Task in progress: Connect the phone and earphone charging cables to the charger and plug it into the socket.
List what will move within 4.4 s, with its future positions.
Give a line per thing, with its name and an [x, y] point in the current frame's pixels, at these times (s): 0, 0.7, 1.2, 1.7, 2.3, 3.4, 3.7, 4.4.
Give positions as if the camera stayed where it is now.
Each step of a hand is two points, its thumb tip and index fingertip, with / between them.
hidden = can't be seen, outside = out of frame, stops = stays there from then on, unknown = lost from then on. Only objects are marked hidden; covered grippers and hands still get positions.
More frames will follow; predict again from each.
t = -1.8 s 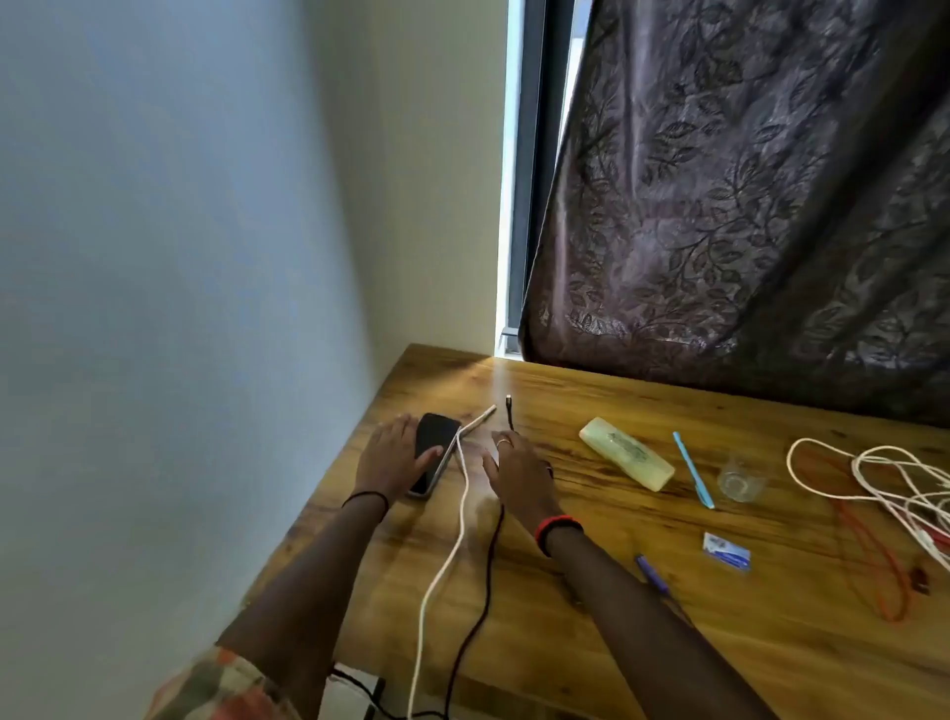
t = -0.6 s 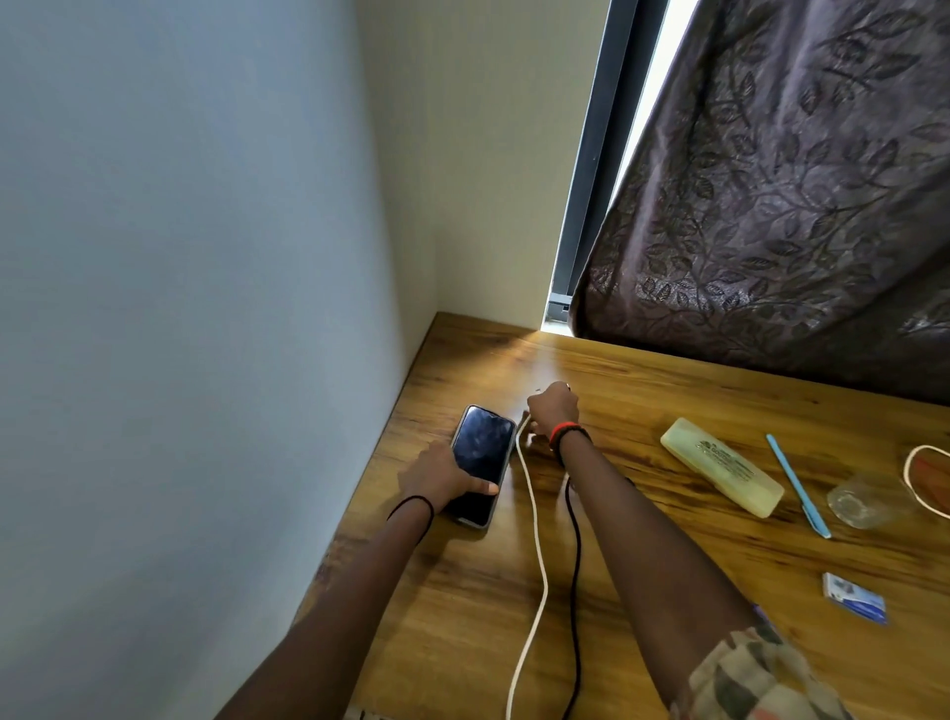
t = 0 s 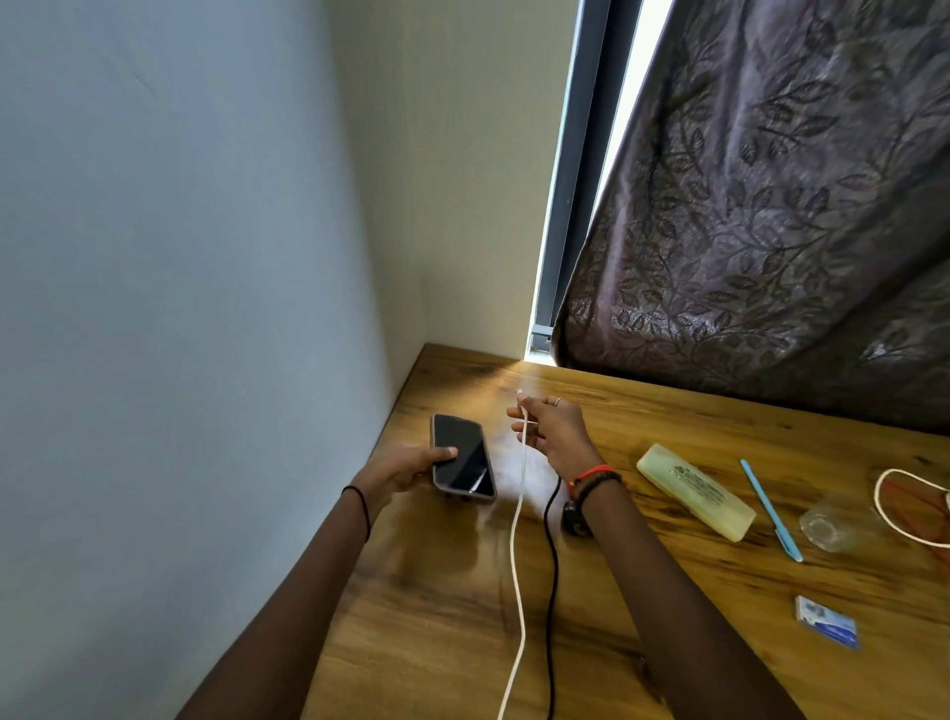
black smartphone: [463, 457] [459, 331] [464, 335] [470, 336] [474, 339] [477, 488] [470, 497] [486, 510]
white phone charging cable: [514, 564] [515, 520] [517, 537] [526, 551] [516, 549] outside stops
black charging cable: [555, 579] [555, 579] [555, 579] [555, 579] [555, 579] [561, 573] [568, 570] [629, 625]
left hand: [456, 451]/[443, 462] [451, 333]/[443, 349] [453, 335]/[445, 353] [457, 333]/[446, 358] [459, 338]/[446, 361] [463, 487]/[440, 497] [463, 497]/[433, 505] [576, 496]/[560, 477]
right hand: [521, 395]/[521, 401] [492, 368]/[492, 374] [492, 367]/[492, 375] [493, 381]/[494, 385] [517, 372]/[506, 390] [551, 452]/[558, 462] [562, 433]/[565, 430] [637, 452]/[624, 460]

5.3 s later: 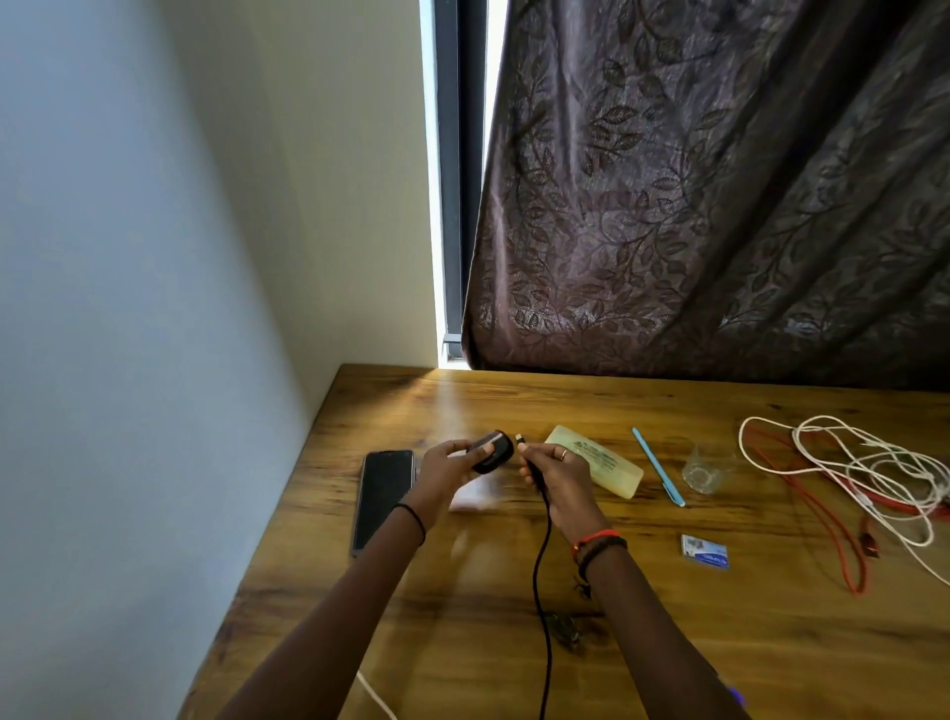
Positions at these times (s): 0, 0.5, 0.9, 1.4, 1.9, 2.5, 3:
black charging cable: [536, 586] [522, 585] [524, 593] [528, 594] [522, 599] [502, 625] [497, 650]
black earbuds case: [491, 451] [474, 406] [475, 405] [479, 408] [479, 411] [484, 492] [483, 497]
left hand: [487, 449]/[482, 444] [464, 406]/[475, 413] [464, 405]/[474, 412] [467, 406]/[475, 408] [473, 412]/[471, 403] [478, 493]/[463, 475] [469, 511]/[467, 479]
right hand: [521, 447]/[523, 448] [491, 423]/[494, 432] [490, 418]/[495, 429] [492, 420]/[497, 434] [496, 432]/[497, 439] [479, 516]/[498, 476] [492, 520]/[496, 487]

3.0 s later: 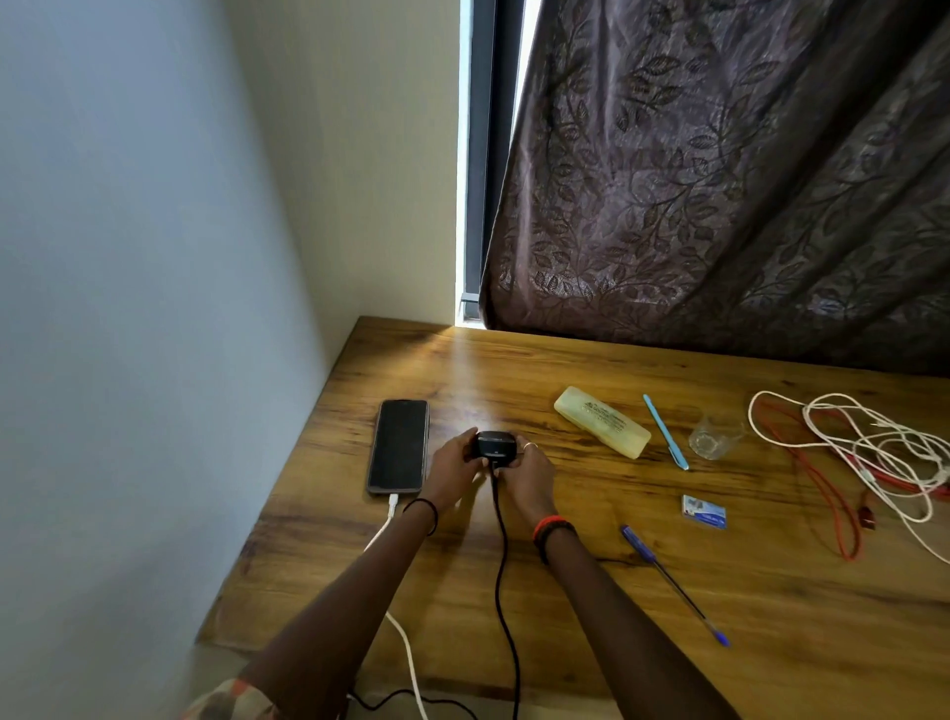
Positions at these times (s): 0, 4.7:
left hand: [480, 460]/[479, 431] [273, 599]/[292, 573]
right hand: [501, 470]/[507, 440] outside

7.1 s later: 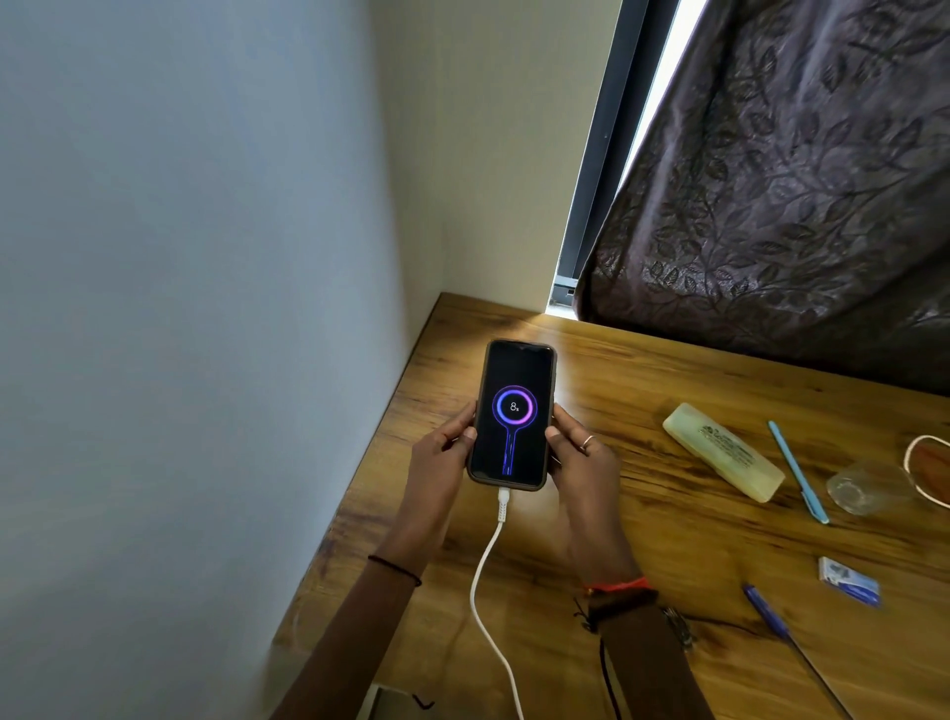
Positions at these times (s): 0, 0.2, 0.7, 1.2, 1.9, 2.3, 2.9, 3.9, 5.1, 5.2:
black smartphone: [514, 413] [520, 399] [531, 373] [536, 377] [506, 462] [491, 493] [490, 498] [505, 491] stops
black charging cable: [607, 675] [607, 675] [607, 675] [607, 675] [607, 675] [607, 675] [607, 675] [607, 675] [810, 706] outside
black earbuds case: [586, 467] [586, 467] [586, 467] [586, 467] [586, 467] [586, 467] [586, 467] [590, 469] [716, 433] [746, 426]
left hand: [470, 430]/[474, 399] [474, 414]/[479, 379] [478, 391]/[482, 348] [482, 396]/[484, 355] [467, 468]/[477, 439] [454, 503]/[460, 483] [449, 505]/[450, 485] [570, 481]/[577, 447] [673, 465]/[681, 388] [691, 462]/[694, 377]
right hand: [551, 430]/[555, 405] [562, 417]/[566, 387] [580, 394]/[586, 358] [585, 397]/[590, 362] [541, 475]/[543, 448] [523, 504]/[526, 480] [524, 506]/[528, 486] [611, 498]/[601, 450] [733, 482]/[760, 401] [765, 486]/[797, 393]

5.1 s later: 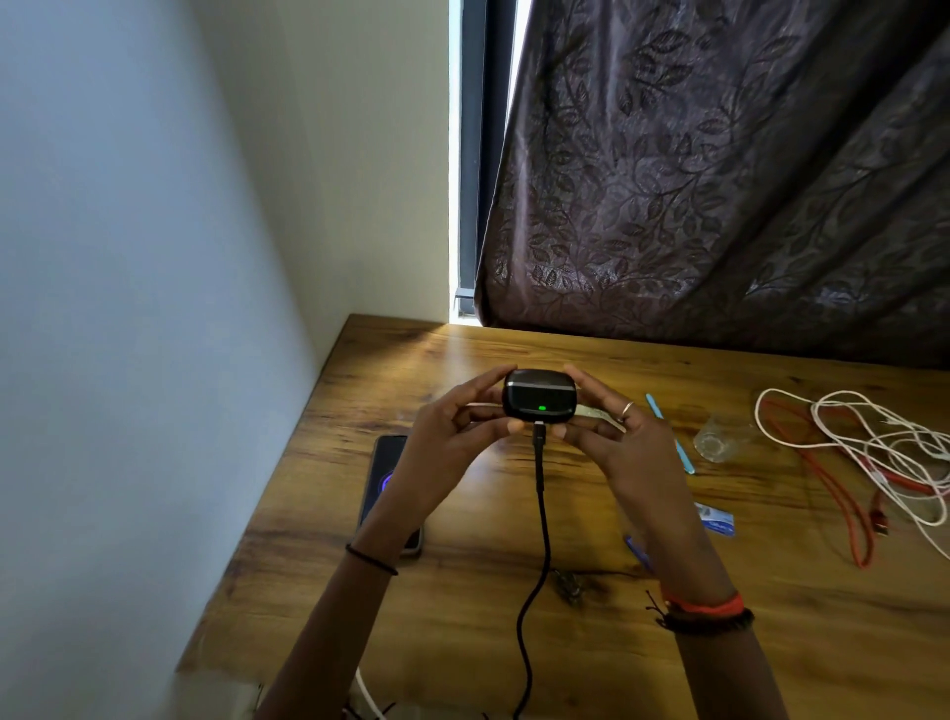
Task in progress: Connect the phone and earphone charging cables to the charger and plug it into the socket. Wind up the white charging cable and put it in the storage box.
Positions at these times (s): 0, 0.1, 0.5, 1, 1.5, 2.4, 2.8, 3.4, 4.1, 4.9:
black charging cable: [545, 572] [555, 577] [600, 610] [668, 653] [696, 627] [558, 561] [520, 575] [499, 602] stops
black earbuds case: [539, 395] [551, 384] [587, 354] [636, 334] [650, 309] [543, 368] [507, 429] [489, 473] stops
left hand: [512, 427]/[510, 362] [518, 421]/[512, 349] [535, 406]/[520, 300] [570, 392]/[542, 255] [582, 373]/[562, 238] [511, 408]/[510, 341] [488, 453]/[493, 407] [469, 483]/[474, 451] [464, 477]/[464, 447] [685, 520]/[673, 495]
right hand: [556, 433]/[568, 363] [566, 429]/[581, 351] [605, 408]/[630, 308] [652, 399]/[689, 276] [666, 378]/[703, 254] [561, 410]/[571, 335] [519, 455]/[526, 405] [506, 495]/[510, 459] [538, 499]/[537, 461] [777, 578]/[762, 565]

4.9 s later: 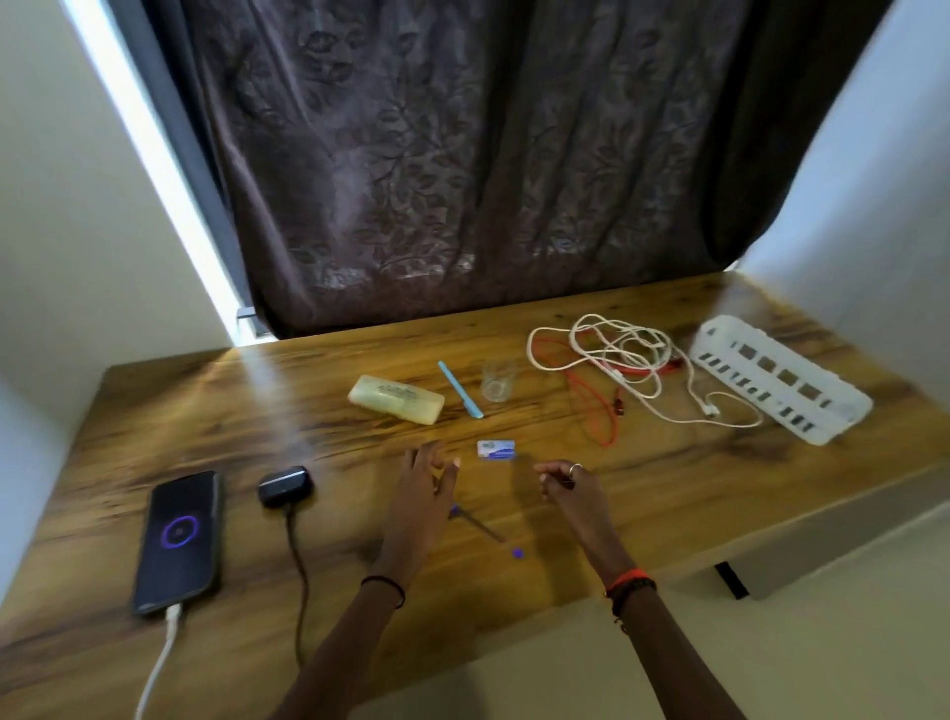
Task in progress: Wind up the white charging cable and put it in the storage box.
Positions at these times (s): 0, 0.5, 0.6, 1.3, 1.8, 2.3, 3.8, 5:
white slotted plastic basket: [779, 379] [779, 379] [779, 379] [758, 383] [763, 352] [763, 335] [853, 276] [853, 276]
long tangled white cable: [623, 352] [623, 352] [623, 352] [623, 352] [623, 352] [623, 352] [661, 276] [731, 146]
left hand: [454, 456]/[447, 439] [685, 452]/[667, 440] [710, 447]/[694, 436] [719, 386]/[715, 380] [692, 384]/[691, 378] [693, 384]/[681, 387] [769, 115]/[770, 98] [746, 22]/outside
right hand: [543, 477]/[533, 471] [725, 489]/[712, 474] [748, 476]/[738, 463] [774, 384]/[771, 377] [759, 346]/[754, 349] [746, 329]/[743, 334] [697, 187]/[687, 189] outside

